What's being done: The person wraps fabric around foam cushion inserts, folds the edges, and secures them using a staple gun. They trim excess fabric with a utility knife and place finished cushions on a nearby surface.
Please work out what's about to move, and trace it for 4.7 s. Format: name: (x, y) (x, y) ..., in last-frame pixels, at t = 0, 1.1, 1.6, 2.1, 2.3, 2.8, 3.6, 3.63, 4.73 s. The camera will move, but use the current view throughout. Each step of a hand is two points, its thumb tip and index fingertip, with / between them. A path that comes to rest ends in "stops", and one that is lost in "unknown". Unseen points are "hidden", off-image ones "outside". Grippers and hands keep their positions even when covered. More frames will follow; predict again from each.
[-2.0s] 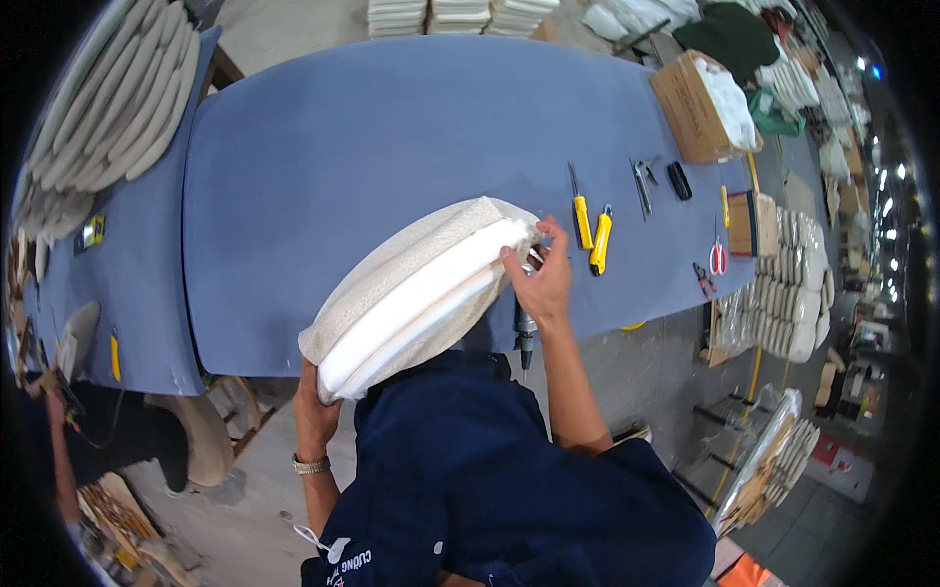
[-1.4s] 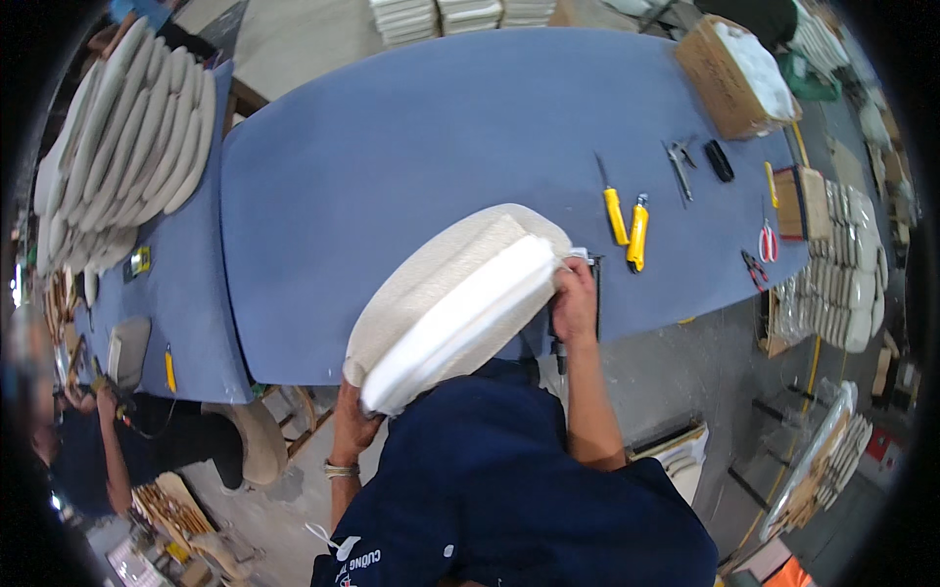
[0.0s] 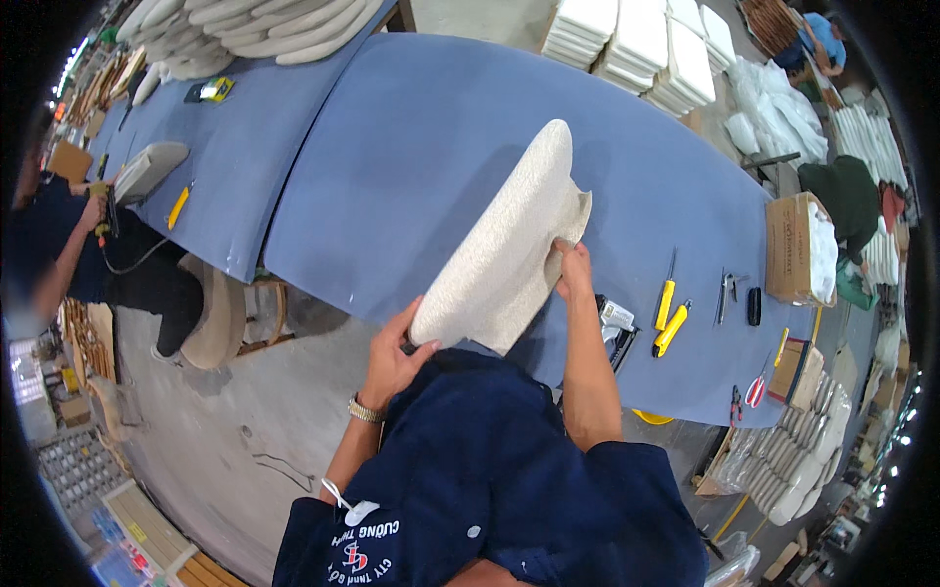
beige fabric-covered cushion: (507, 247) (520, 222) (466, 229) (462, 230) (446, 231) (421, 236) (407, 235) stops
left hand: (440, 343)/(419, 292) (492, 284)/(465, 222) (429, 305)/(439, 306) (424, 291)/(449, 293) (407, 293)/(448, 293) (427, 325)/(381, 299) (426, 318)/(387, 293) (424, 318)/(388, 294) (417, 316)/(382, 298)
right hand: (555, 234)/(550, 232) (555, 222)/(540, 237) (517, 238)/(522, 247) (481, 287)/(490, 301) (445, 266)/(459, 283) (402, 280)/(429, 289) (401, 280)/(423, 307) (400, 280)/(422, 306) (382, 277)/(413, 298)

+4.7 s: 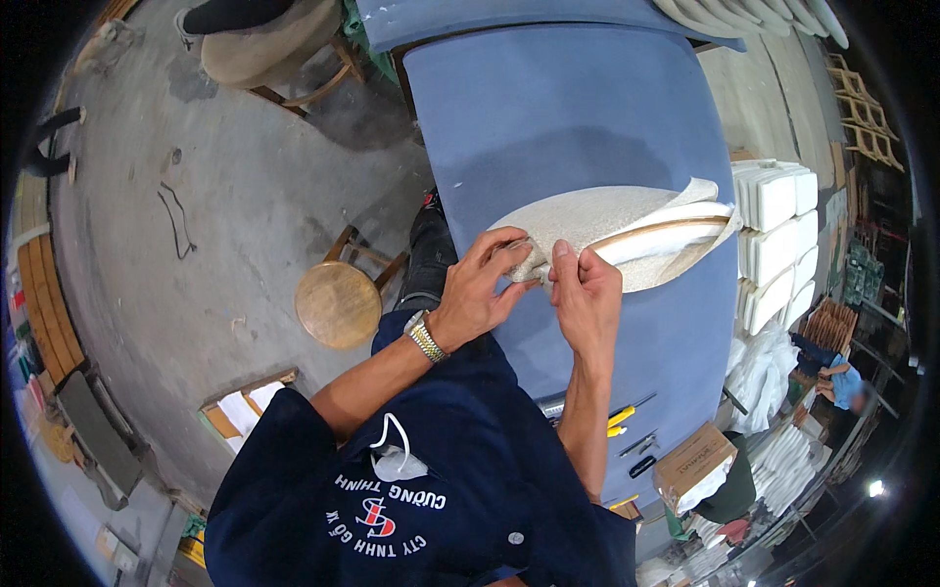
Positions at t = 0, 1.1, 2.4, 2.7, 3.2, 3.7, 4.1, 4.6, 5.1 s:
beige fabric-covered cushion: (611, 238) (616, 214) (618, 222) (618, 233) (611, 246) (610, 246) (608, 243) stops
silver pneumatic staple gun: (554, 411) (554, 411) (554, 411) (554, 411) (561, 406) (589, 371) (558, 344) (555, 352) (554, 354)
left hand: (527, 287)/(528, 248) (531, 259)/(542, 228) (529, 256)/(518, 208) (530, 268)/(523, 221) (528, 293)/(526, 236) (533, 287)/(528, 229) (520, 290)/(531, 233) (529, 292)/(528, 237) (509, 305)/(535, 248)
right hand: (559, 242)/(557, 284) (560, 244)/(550, 246) (541, 252)/(525, 255) (534, 267)/(521, 271) (564, 394)/(588, 403) (566, 371)/(594, 341) (535, 354)/(561, 306) (534, 354)/(554, 309) (527, 355)/(551, 304)

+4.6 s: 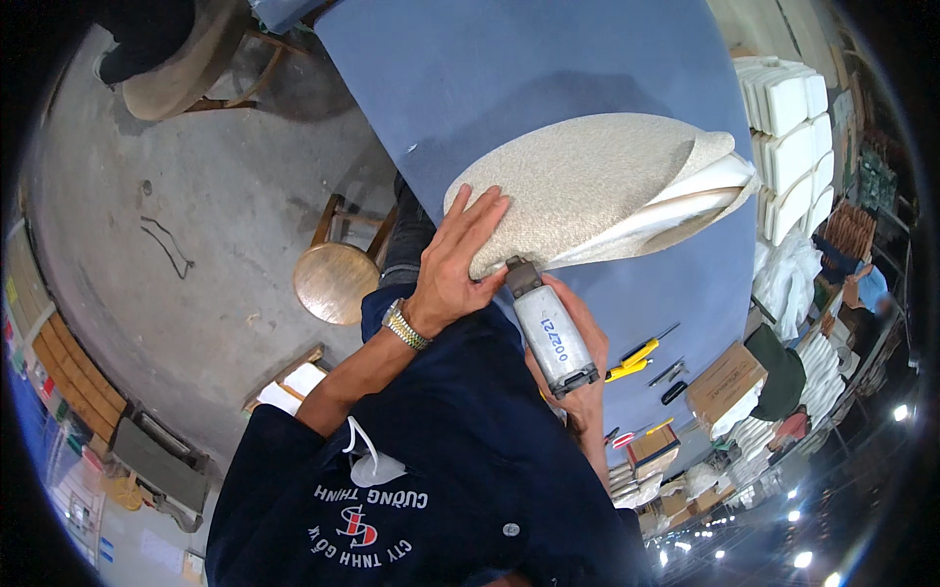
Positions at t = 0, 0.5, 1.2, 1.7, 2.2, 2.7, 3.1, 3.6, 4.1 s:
beige fabric-covered cushion: (596, 189) (594, 189) (614, 191) (602, 201) (596, 200) (532, 199) (532, 199) (538, 197) (483, 208)
silver pneumatic staple gun: (551, 330) (551, 330) (533, 335) (596, 353) (602, 347) stops
left hand: (513, 264)/(502, 199) (497, 275)/(511, 211) (492, 257)/(505, 191) (493, 274)/(505, 212) (482, 273)/(510, 222) (377, 240)/(425, 213) (383, 236)/(429, 215) (373, 225)/(426, 201) (305, 159)/(366, 134)
right hand: (528, 335)/(544, 280) (520, 338)/(541, 275) (513, 346)/(545, 284) (616, 328)/(631, 318) (689, 220)/(705, 213) (612, 256)/(635, 261) (599, 250)/(606, 259) (617, 262)/(613, 247) (505, 309)/(499, 302)

